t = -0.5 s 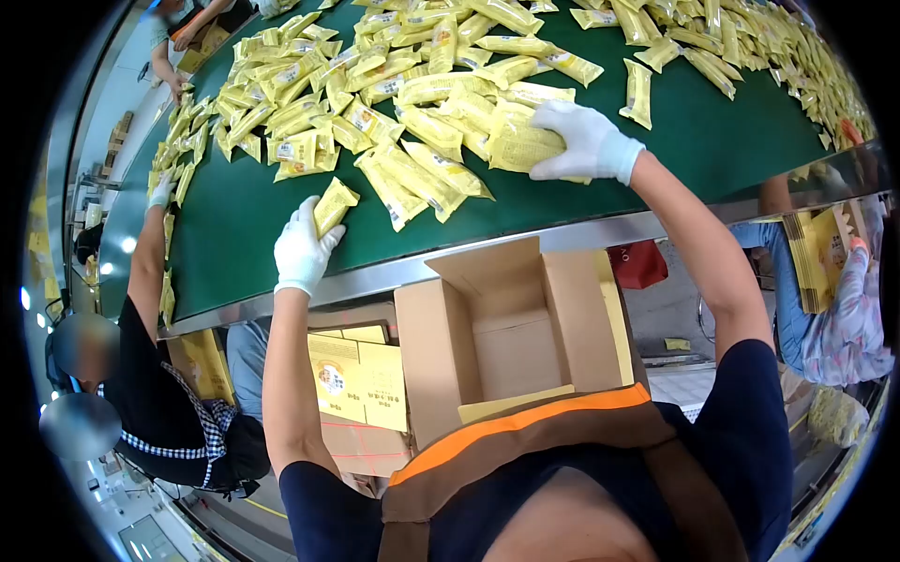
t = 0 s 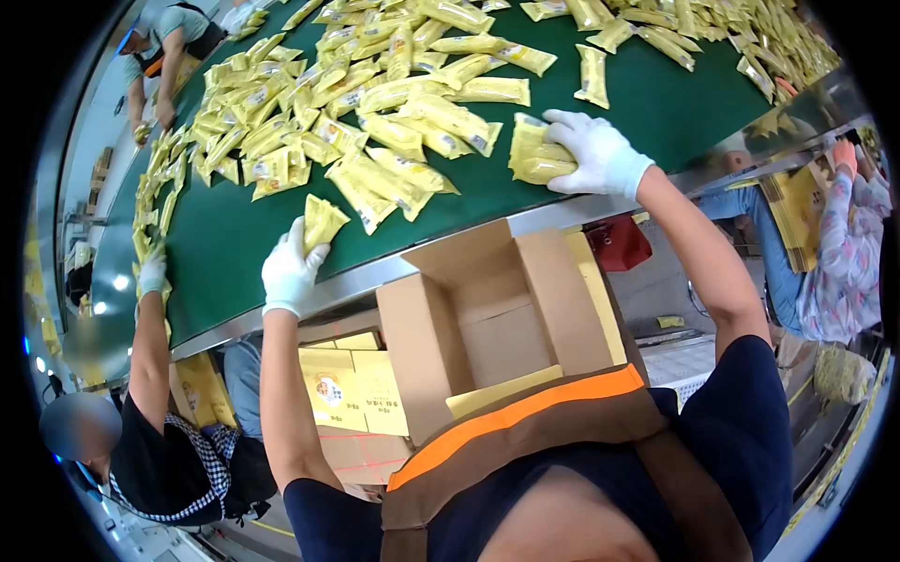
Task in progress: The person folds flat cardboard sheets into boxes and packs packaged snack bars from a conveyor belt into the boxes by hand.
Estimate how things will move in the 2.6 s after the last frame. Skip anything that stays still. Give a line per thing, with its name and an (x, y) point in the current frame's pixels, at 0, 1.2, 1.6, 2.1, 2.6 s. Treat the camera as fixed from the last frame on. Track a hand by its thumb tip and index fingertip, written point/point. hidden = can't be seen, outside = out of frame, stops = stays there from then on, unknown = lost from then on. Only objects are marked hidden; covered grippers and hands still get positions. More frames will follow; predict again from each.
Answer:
bunch of yellow snack bars: (322, 223) (362, 240) (361, 238) (323, 250) (347, 224)
bunch of yellow snack bars: (541, 150) (503, 140) (546, 134) (555, 142) (566, 142)
left hand: (325, 244)/(300, 219) (364, 273)/(354, 219) (360, 272)/(354, 209) (336, 268)/(301, 220) (356, 255)/(327, 194)
right hand: (557, 180)/(554, 138) (523, 176)/(508, 123) (561, 171)/(552, 118) (572, 177)/(554, 120) (579, 177)/(579, 105)

